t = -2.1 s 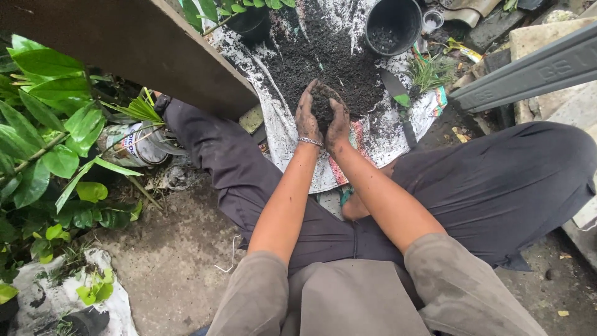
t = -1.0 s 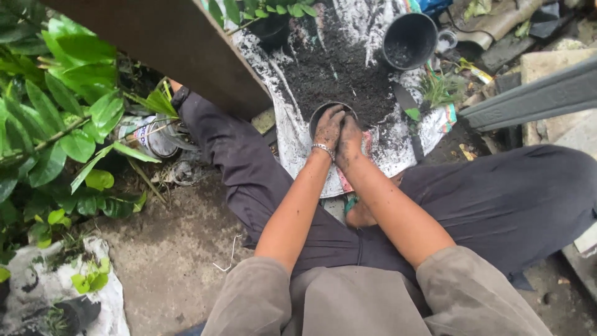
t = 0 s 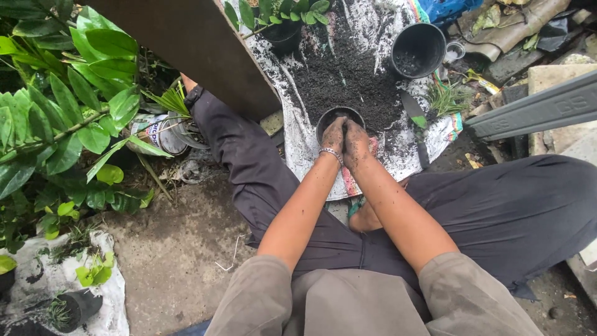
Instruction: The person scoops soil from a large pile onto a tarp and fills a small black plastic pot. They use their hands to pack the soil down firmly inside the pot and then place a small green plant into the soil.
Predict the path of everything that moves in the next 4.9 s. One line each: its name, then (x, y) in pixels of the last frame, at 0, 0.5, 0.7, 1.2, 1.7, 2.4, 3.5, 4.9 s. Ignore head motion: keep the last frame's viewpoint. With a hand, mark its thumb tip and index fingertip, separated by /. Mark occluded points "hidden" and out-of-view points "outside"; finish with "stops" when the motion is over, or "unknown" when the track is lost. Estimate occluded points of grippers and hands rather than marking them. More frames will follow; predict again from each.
small black plastic pot: (340, 123) (340, 123) (340, 123) (340, 123) (340, 123) (340, 123) (341, 130) (337, 135)
left hand: (351, 118)/(348, 121) (343, 124)/(341, 120) (338, 124)/(338, 120) (341, 115)/(341, 115) (327, 118)/(335, 118) (338, 123)/(333, 120) (328, 117)/(323, 115) (306, 120)/(324, 116)
right hand: (342, 113)/(354, 108) (342, 118)/(352, 109) (345, 118)/(354, 108) (342, 116)/(350, 106) (336, 120)/(341, 109) (333, 118)/(334, 108) (366, 130)/(365, 92) (362, 92)/(366, 87)

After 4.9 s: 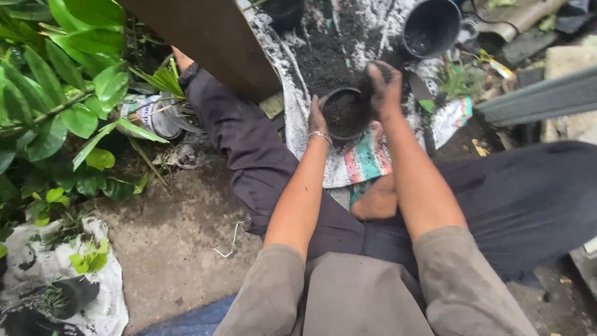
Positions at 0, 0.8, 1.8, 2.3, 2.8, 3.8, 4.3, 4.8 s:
green-handled garden trowel: (423, 95) (423, 95) (423, 95) (420, 93) (418, 91) (372, 75) (348, 100) (356, 92)
left hand: (312, 98)/(330, 94) (313, 95)/(327, 88) (317, 97)/(330, 91) (364, 114)/(350, 89) (370, 134)/(354, 105) (340, 103)/(331, 100) (335, 101)/(328, 99) (324, 102)/(326, 106)
right hand: (372, 68)/(377, 62) (360, 69)/(364, 65) (358, 75)/(353, 75) (381, 86)/(385, 79) (413, 111)/(442, 93) (365, 64)/(360, 78) (360, 104)/(360, 82) (351, 82)/(361, 76)

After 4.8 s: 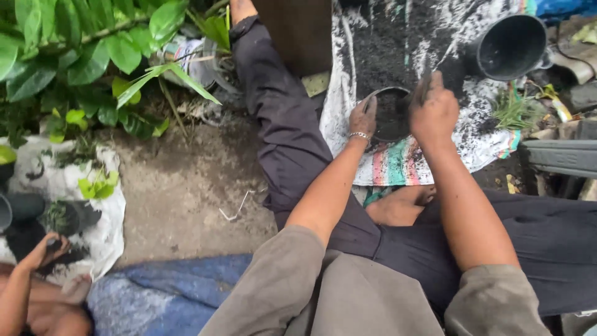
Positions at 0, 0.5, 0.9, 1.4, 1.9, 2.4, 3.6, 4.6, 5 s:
green-handled garden trowel: (420, 95) (402, 102) (390, 97) (403, 108) (395, 115) (397, 111) (441, 105) (412, 112) (403, 115)
left hand: (374, 95)/(373, 98) (353, 91)/(381, 88) (353, 91)/(388, 86) (361, 86)/(381, 87) (351, 96)/(375, 88) (364, 87)/(381, 88) (370, 114)/(367, 100) (373, 108)/(371, 105) (381, 104)/(383, 99)
right hand: (416, 83)/(429, 78) (395, 96)/(403, 90) (387, 102)/(396, 83) (397, 98)/(403, 83) (389, 107)/(398, 105) (398, 106)/(401, 93) (433, 92)/(430, 92) (404, 105)/(407, 109) (398, 109)/(407, 110)

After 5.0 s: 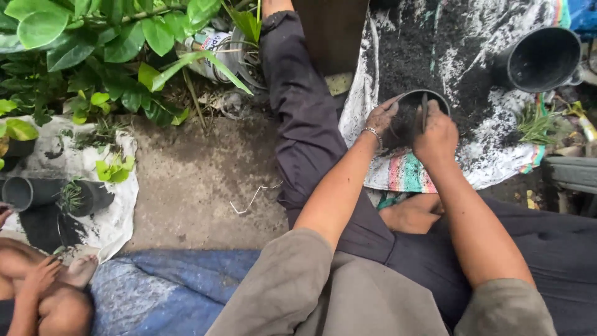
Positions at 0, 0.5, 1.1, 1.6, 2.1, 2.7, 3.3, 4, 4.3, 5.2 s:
small black plastic pot: (417, 118) (409, 108) (407, 132) (408, 125) (401, 122) (409, 123) (407, 124) (408, 125) (408, 128) (426, 123)
green-handled garden trowel: (423, 114) (447, 107) (453, 110) (439, 108) (418, 104) (447, 109) (446, 104) (427, 96) (445, 97) (410, 118)
left hand: (398, 104)/(400, 99) (392, 107)/(391, 92) (384, 97)/(390, 98) (399, 102)/(402, 101) (404, 94)/(403, 95) (401, 97)/(399, 97) (391, 101)/(393, 102) (396, 101)/(396, 98) (400, 109)/(409, 100) (402, 108)/(402, 95)
right hand: (417, 108)/(426, 109) (443, 91)/(437, 92) (460, 89)/(437, 109) (436, 95)/(443, 91) (432, 108)/(435, 83) (445, 101)/(458, 95) (442, 104)/(455, 91) (432, 106)/(441, 83) (442, 90)/(444, 88) (414, 120)/(425, 98)

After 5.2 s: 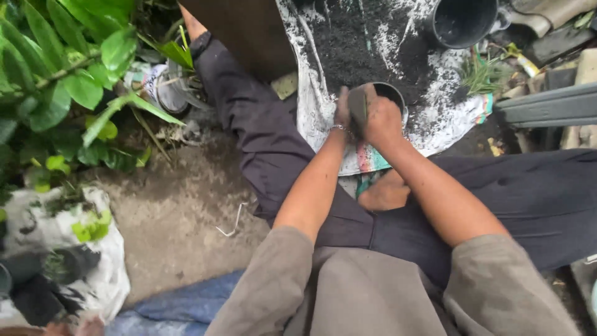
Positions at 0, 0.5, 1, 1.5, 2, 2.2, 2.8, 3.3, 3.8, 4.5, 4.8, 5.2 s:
small black plastic pot: (380, 107) (374, 105) (371, 105) (360, 107) (358, 104) (359, 107) (362, 106) (359, 106) (359, 107) (356, 111) (358, 111) (354, 113)
green-handled garden trowel: (357, 108) (363, 124) (363, 116) (371, 102) (381, 105) (385, 93) (387, 91) (378, 84) (390, 80) (377, 77) (368, 82) (356, 89)
left hand: (353, 99)/(351, 88) (353, 84)/(362, 79) (354, 100)/(349, 90) (347, 86)/(342, 85) (344, 96)/(340, 81) (341, 104)/(338, 87) (344, 96)/(341, 84) (343, 88)/(345, 85) (342, 90)/(343, 88) (351, 117)/(344, 106) stops
right hand: (361, 108)/(365, 86) (365, 122)/(362, 109) (370, 117)/(367, 95) (367, 103)/(373, 94) (382, 104)/(381, 83) (384, 95)/(391, 80) (387, 97)/(396, 78) (385, 90)/(384, 78) (389, 71)/(395, 67) (377, 82)/(385, 63) (366, 86)/(373, 66) (360, 90)/(361, 71)

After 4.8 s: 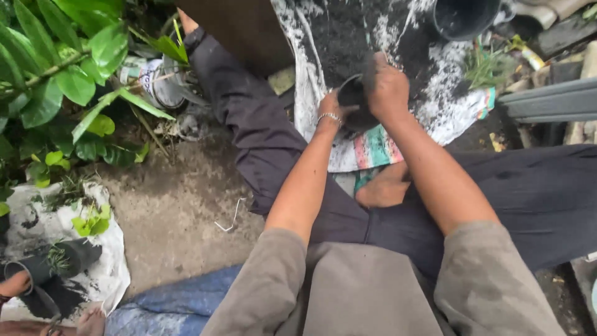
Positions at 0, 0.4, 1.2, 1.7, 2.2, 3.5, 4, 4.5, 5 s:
green-handled garden trowel: (369, 75) (357, 82) (349, 90) (351, 98) (360, 105) (391, 93) (391, 92) (386, 79) (381, 73)
left hand: (353, 113)/(345, 97) (353, 114)/(347, 98) (335, 108)/(338, 99) (332, 104)/(337, 94) (338, 101)/(345, 92) (340, 114)/(342, 98) (359, 109)/(336, 72) (358, 109)/(335, 76) (360, 112)/(344, 82)
right hand: (367, 78)/(375, 57) (361, 82)/(363, 62) (348, 93)/(359, 72) (356, 106)/(358, 88) (368, 112)/(361, 92) (391, 99)/(396, 75) (389, 84)/(398, 76) (385, 68)/(391, 69) (380, 60)/(381, 62)

